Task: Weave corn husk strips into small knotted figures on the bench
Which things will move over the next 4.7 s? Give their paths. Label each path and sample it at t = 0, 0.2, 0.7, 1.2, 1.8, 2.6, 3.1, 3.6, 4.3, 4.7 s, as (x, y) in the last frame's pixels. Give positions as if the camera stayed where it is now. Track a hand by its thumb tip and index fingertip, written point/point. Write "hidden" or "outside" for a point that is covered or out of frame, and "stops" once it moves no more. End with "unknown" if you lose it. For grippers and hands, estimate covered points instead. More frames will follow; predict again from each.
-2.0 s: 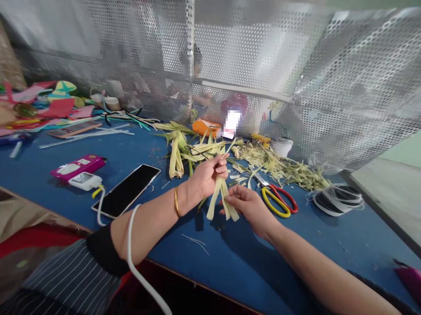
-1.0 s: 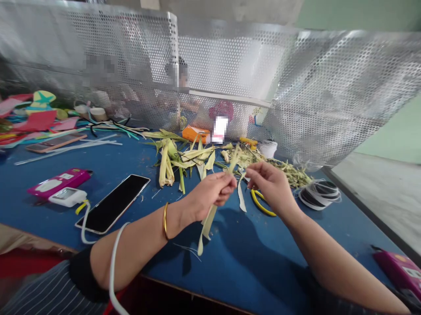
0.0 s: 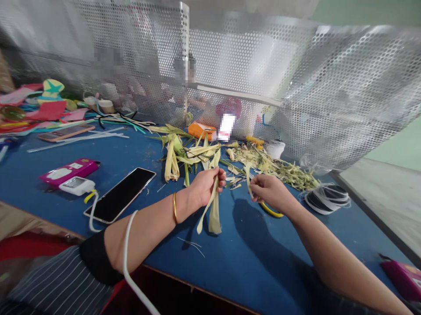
bunch of corn husk strips: (215, 192) (216, 193) (214, 198) (212, 195) (246, 173) (220, 205) (246, 173) (244, 181) stops
single pale corn husk strip: (249, 179) (232, 185) hidden hidden hidden hidden hidden hidden hidden hidden
red and yellow handled scissors: (268, 207) (268, 207) (268, 207) (268, 207) (268, 207) (268, 207) (263, 191) (255, 192) (250, 191) (250, 191)
left hand: (219, 170)/(222, 172) (220, 173)/(223, 173) (219, 169)/(222, 167) (217, 163)/(220, 164) (252, 175)/(252, 189) (268, 185)/(258, 195) (240, 174)/(236, 181) (237, 181)/(231, 190) (236, 182)/(230, 191) (238, 183)/(230, 194)
right hand: (250, 189)/(251, 192) (234, 195)/(238, 196) (223, 213)/(225, 212) (222, 207)/(224, 209) (248, 174)/(243, 170) (266, 179)/(266, 184) (269, 200)/(271, 197) (260, 201)/(261, 203) (295, 204)/(292, 203) (280, 213)/(279, 216)

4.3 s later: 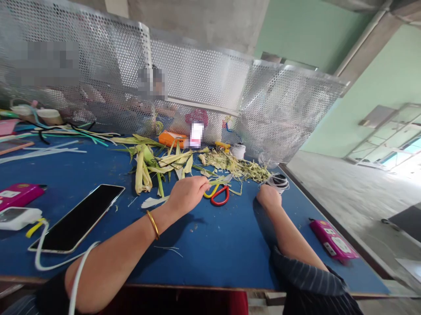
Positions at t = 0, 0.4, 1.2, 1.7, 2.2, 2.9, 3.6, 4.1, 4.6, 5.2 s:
bunch of corn husk strips: (212, 183) (212, 184) (213, 187) (214, 188) (212, 184) (190, 223) (189, 224) (182, 214) (186, 215) (182, 214)
black spool of white string: (279, 182) (279, 182) (277, 182) (274, 185) (260, 175) (248, 177) (248, 177) (247, 178) (289, 191) (277, 201)
thin piece of white string: hidden hidden hidden hidden hidden hidden hidden hidden (230, 187) (219, 185)
left hand: (207, 185)/(202, 194) (207, 186)/(202, 197) (208, 189)/(206, 199) (209, 189)/(206, 199) (210, 191)/(208, 199) (222, 198)/(220, 205) (214, 193)/(213, 198) (205, 181)/(204, 186) (211, 183)/(209, 189) (207, 181)/(206, 187)
right hand: (257, 196)/(256, 196) (245, 205)/(246, 208) (259, 177)/(256, 180) (271, 167)/(271, 170) (251, 187)/(250, 192) (238, 205)/(233, 206) (226, 216)/(219, 213) (241, 172)/(249, 166) (280, 188)/(285, 176) (213, 193)/(213, 193)

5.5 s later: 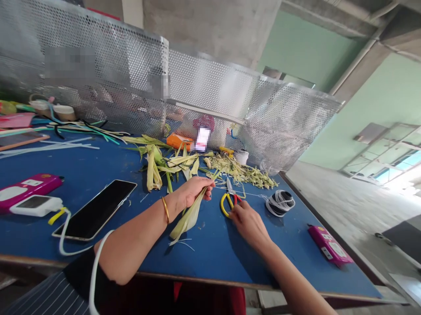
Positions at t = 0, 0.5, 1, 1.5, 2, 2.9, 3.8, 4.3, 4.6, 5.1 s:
bunch of corn husk strips: (192, 210) (192, 211) (192, 212) (192, 211) (187, 198) (184, 193) (185, 196) (184, 202) (195, 204) (199, 206)
red and yellow handled scissors: (230, 199) (240, 212) (256, 237) (251, 223) (245, 237) stops
thin piece of white string: (222, 185) (225, 187) (225, 187) (226, 187) (224, 187) hidden hidden (215, 180) (224, 181) (223, 191)
left hand: (216, 180)/(214, 186) (215, 179)/(214, 185) (215, 181)/(214, 185) (214, 181)/(213, 185) (207, 167)/(206, 172) (198, 166)/(198, 172) (200, 166)/(198, 171) (207, 172)/(205, 179) (223, 180)/(219, 186) (224, 185)/(221, 191)
right hand: (231, 212)/(234, 217) (246, 222)/(245, 213) (256, 237)/(245, 228) (248, 209)/(241, 214) (243, 241)/(239, 221) (229, 164)/(226, 164) (217, 182)/(217, 181) (230, 181)/(227, 181) (229, 184)/(225, 183) (225, 186)/(225, 192)

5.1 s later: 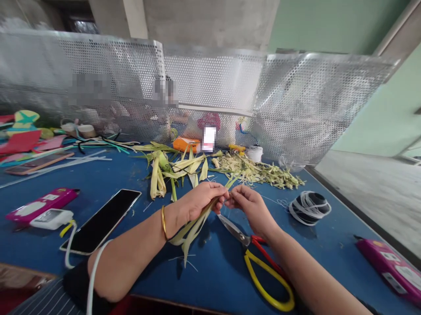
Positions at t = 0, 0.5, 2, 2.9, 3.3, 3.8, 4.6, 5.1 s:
bunch of corn husk strips: (201, 216) (230, 184) (214, 204) (203, 209) (203, 210) (236, 186) (214, 197) (210, 187)
thin piece of white string: (228, 198) (233, 189) (235, 207) (232, 197) (233, 191) (237, 188) (239, 193) (230, 188)
left hand: (230, 190)/(226, 197) (227, 186)/(225, 195) (234, 193)/(231, 204) (228, 189)/(228, 196) (229, 186)/(230, 194) (232, 186)/(233, 196) (232, 202)/(230, 209) (226, 182)/(225, 189)
right hand: (230, 191)/(232, 198) (238, 188)/(236, 188) (236, 189)/(232, 191) (235, 190)/(232, 197) (236, 190)/(235, 197) (246, 183)/(245, 191) (242, 190)/(245, 198) (234, 198)/(233, 204)

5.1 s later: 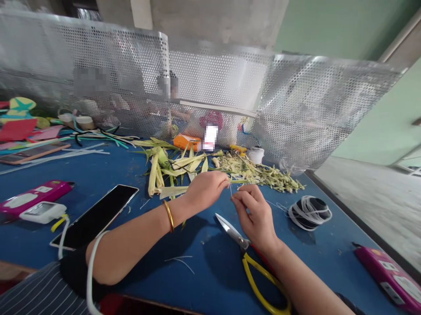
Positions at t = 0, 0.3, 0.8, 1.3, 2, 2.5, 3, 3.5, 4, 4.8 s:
bunch of corn husk strips: (210, 186) (210, 191) (219, 205) (215, 189) (213, 192) (242, 195) (212, 193) (242, 200) (211, 194) (188, 204)
thin piece of white string: (231, 189) (230, 191) (241, 202) (235, 189) (229, 194) (240, 196) (231, 193) (240, 196) (231, 194) (226, 193)
left hand: (227, 182)/(226, 189) (227, 188)/(225, 195) (231, 208)/(230, 215) (231, 184)/(230, 192) (225, 191)/(223, 198) (237, 193)/(235, 201) (226, 192)/(223, 196) (237, 197)/(235, 204) (226, 191)/(224, 196) (221, 195)/(217, 202)
right hand: (236, 199)/(234, 205) (235, 200)/(234, 209) (244, 192)/(246, 204) (237, 191)/(238, 201) (232, 205)/(232, 216) (246, 189)/(248, 191) (234, 198)/(233, 209) (248, 189)/(250, 193) (238, 194)/(237, 204) (233, 196)/(234, 204)

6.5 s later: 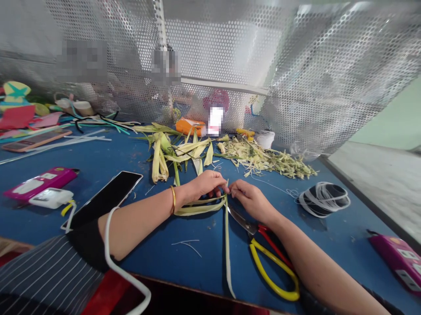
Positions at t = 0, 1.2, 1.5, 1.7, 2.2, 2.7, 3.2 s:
right hand: (234, 190)/(235, 198) (233, 187)/(230, 191) (234, 189)/(231, 193) (235, 190)/(233, 194) (232, 191)/(233, 196) (235, 187)/(229, 183) (235, 190)/(229, 185)

